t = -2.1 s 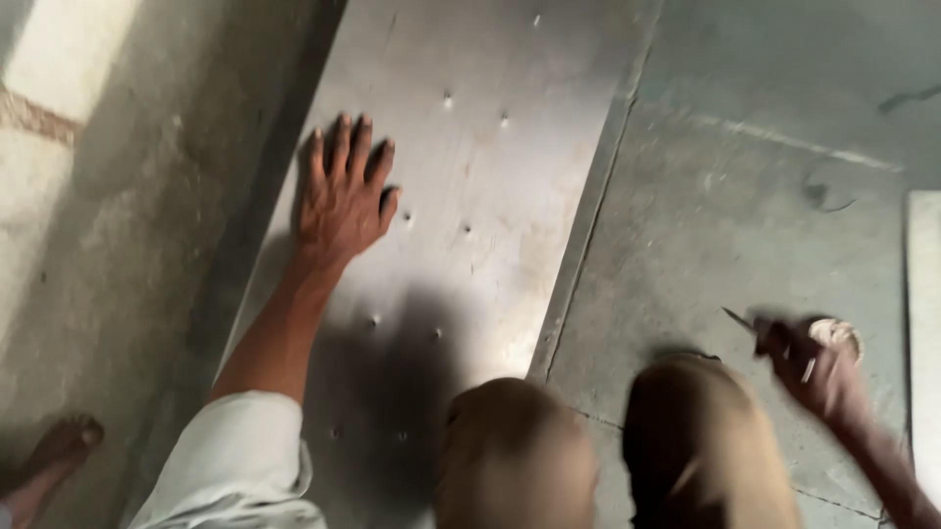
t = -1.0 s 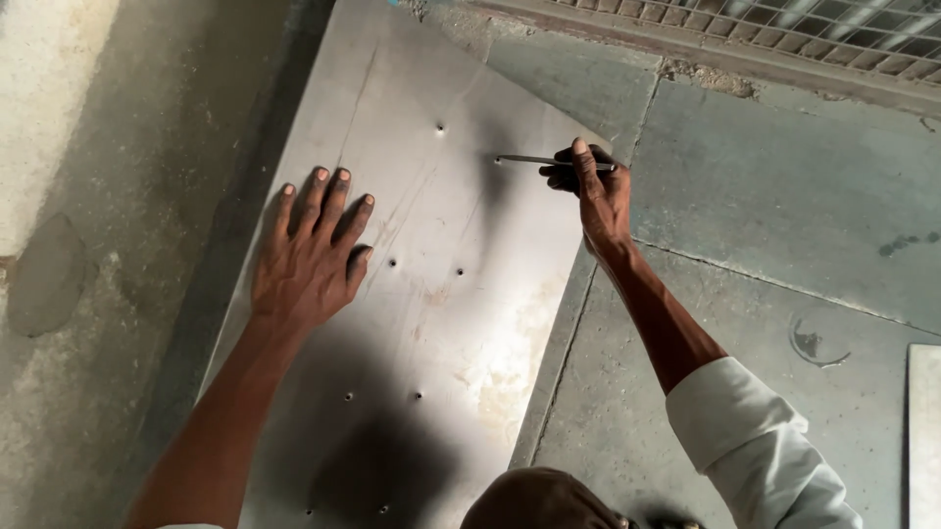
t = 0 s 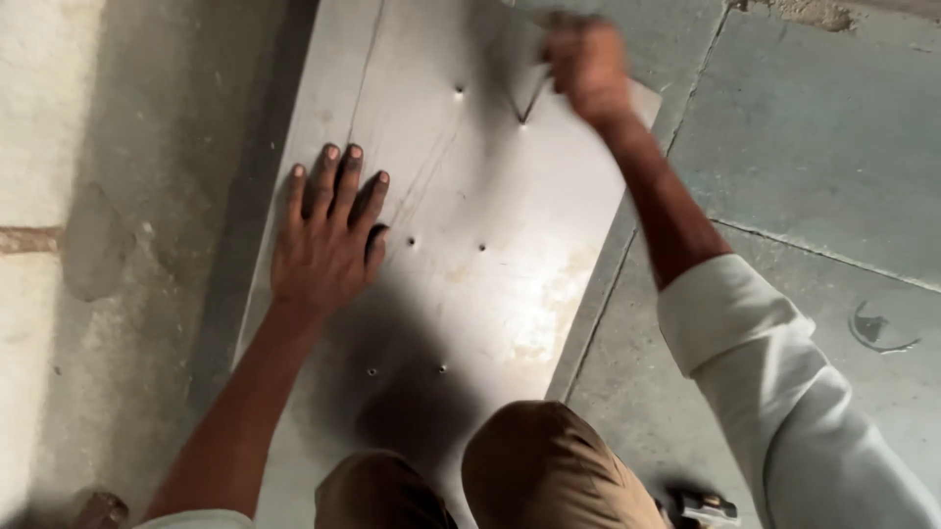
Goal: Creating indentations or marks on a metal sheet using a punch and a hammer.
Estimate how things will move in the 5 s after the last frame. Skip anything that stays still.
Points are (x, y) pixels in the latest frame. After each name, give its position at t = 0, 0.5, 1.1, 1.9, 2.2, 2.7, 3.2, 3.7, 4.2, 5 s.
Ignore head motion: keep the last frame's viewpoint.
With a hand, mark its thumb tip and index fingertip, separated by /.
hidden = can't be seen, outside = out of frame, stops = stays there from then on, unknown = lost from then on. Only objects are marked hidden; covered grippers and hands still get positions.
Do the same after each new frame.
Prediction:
thin pointed metal punch: (540, 85) (531, 98) (519, 109) (491, 164) (438, 76) (479, 130) outside outside outside outside
left hand: (382, 229)/(382, 173) (385, 234)/(384, 179) (387, 247)/(387, 194) (382, 248)/(381, 194) (382, 241)/(380, 187) (369, 194)/(356, 146) outside outside outside outside
right hand: (553, 56)/(546, 73) (564, 75)/(534, 92) (533, 80)/(516, 105) (516, 198)/(509, 191) (452, 103)/(465, 99) (531, 123)/(512, 121) outside/(325, 510) outside outside outside

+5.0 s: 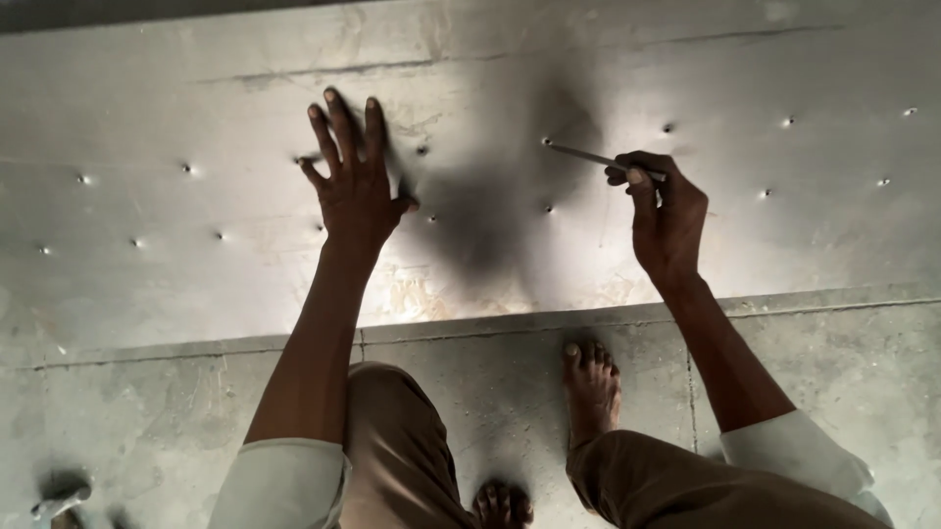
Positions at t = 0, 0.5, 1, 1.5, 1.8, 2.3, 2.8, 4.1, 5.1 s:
thin pointed metal punch: (604, 160) (594, 162) (548, 166) (538, 179) (616, 162) (660, 241) (597, 237) (555, 177) (498, 231)
left hand: (423, 207)/(369, 99) (425, 202)/(372, 91) (424, 199)/(370, 93) (422, 202)/(375, 99) (422, 198)/(369, 92) (431, 201)/(371, 103) (433, 204)/(375, 107) (390, 202)/(331, 124) (364, 227)/(247, 201)
right hand: (631, 164)/(625, 156) (610, 172)/(611, 166) (549, 185)/(546, 171) (538, 205)/(528, 204) (630, 158)/(615, 161) (668, 267)/(669, 253) (621, 253)/(615, 242) (577, 171)/(571, 174) (515, 242)/(510, 234)

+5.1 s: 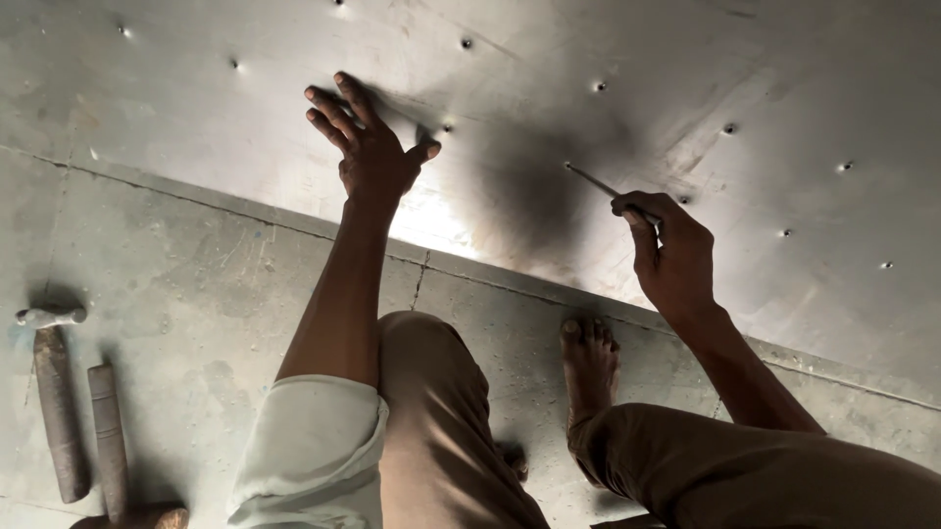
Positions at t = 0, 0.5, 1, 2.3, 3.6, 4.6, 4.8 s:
thin pointed metal punch: (612, 193) (589, 161) (624, 197) (646, 147) (647, 167) (493, 201) (486, 193)
left hand: (443, 146)/(330, 78) (437, 159)/(334, 98) (434, 161)/(329, 110) (449, 154)/(333, 112) (455, 159)/(340, 119) (479, 191)/(365, 156) (473, 182)/(364, 154)
right hand: (628, 210)/(623, 200) (581, 151)/(565, 153) (630, 234)/(621, 226) (668, 149)/(657, 143) (644, 204)/(634, 204) (510, 211)/(502, 204) (502, 204)/(493, 196)

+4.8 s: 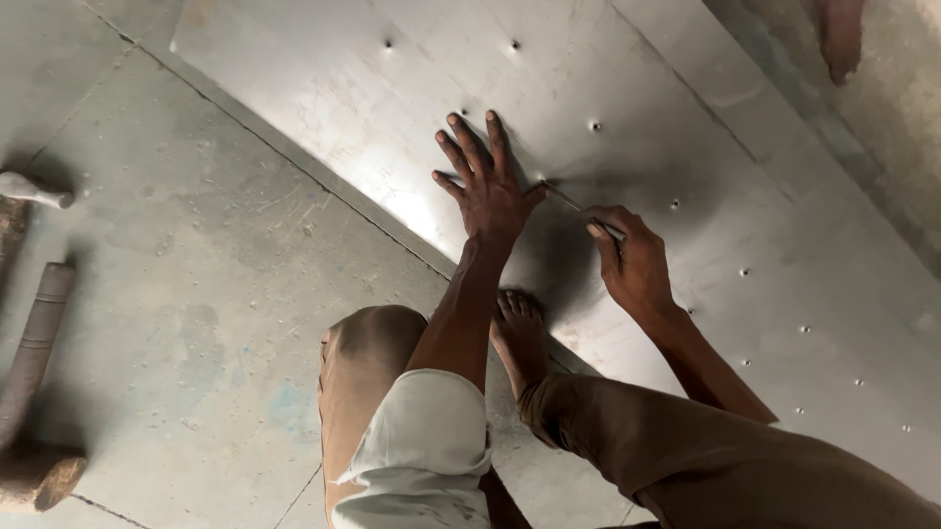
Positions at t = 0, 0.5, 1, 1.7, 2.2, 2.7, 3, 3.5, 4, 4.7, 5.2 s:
thin pointed metal punch: (584, 210) (593, 182) (602, 154) (580, 193) (566, 218) (622, 131) (608, 127) (578, 96) (574, 158) outside outside
left hand: (552, 195)/(488, 114) (521, 183)/(508, 108) (541, 207)/(464, 121) (510, 203)/(466, 114) (516, 203)/(465, 110) (526, 191)/(458, 122) (526, 186)/(454, 121) (534, 187)/(463, 127) (533, 184)/(460, 121) (541, 162)/(446, 125) (538, 158)/(445, 125)
right hand: (593, 227)/(587, 215) (568, 244)/(552, 233) (612, 149)/(597, 157) (538, 223)/(533, 220) (559, 249)/(556, 241) (634, 135)/(629, 127) (613, 130)/(609, 124) (568, 93)/(570, 92) (571, 176)/(567, 164) outside outside

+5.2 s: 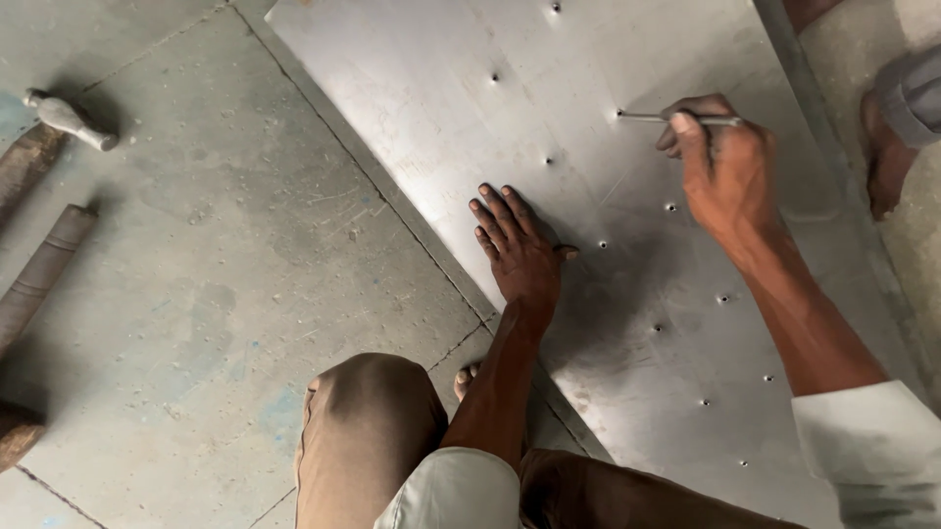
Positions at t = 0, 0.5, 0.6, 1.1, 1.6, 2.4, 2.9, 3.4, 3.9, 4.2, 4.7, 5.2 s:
thin pointed metal punch: (681, 118) (673, 93) (601, 59) (656, 35) (619, 153) (620, 142) (620, 135) (520, 179) (564, 187) (542, 188) (689, 154) (584, 105)
left hand: (578, 249)/(502, 189) (585, 246)/(507, 183) (585, 248)/(509, 184) (586, 248)/(509, 179) (589, 252)/(518, 180) (587, 255)/(519, 183) (585, 249)/(518, 176) (583, 238)/(520, 170) (567, 232)/(525, 176) (582, 238)/(522, 170) (566, 223)/(511, 157) (551, 229)/(491, 134)
right hand: (678, 114)/(669, 121) (662, 91)/(661, 88) (615, 86)/(609, 88) (684, 32)/(698, 43) (631, 148)/(628, 149) (548, 105)/(549, 115) (620, 151)/(610, 161) (549, 155)/(546, 149) (556, 217)/(557, 203) (563, 156)/(559, 152) (656, 154)/(654, 165) (589, 101)/(584, 103)

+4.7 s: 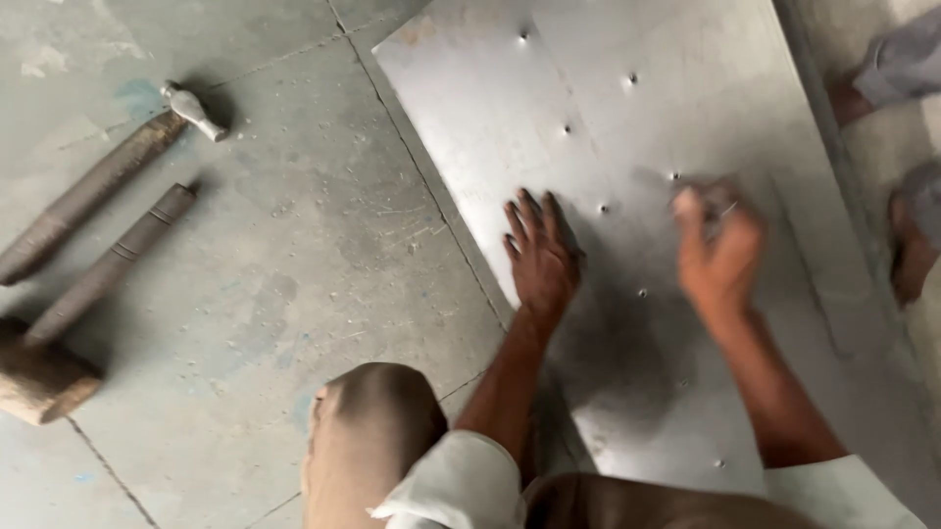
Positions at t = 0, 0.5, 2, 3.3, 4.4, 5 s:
thin pointed metal punch: (703, 197) (615, 148) (563, 122) (541, 111) (664, 88) (638, 130)
left hand: (583, 257)/(541, 190) (569, 260)/(525, 168) (560, 254)/(519, 163) stops
right hand: (675, 194)/(672, 204) (620, 144)/(615, 146) (572, 131)/(567, 134) (559, 89)/(555, 99) (662, 84)/(665, 87) (638, 158)/(636, 157)

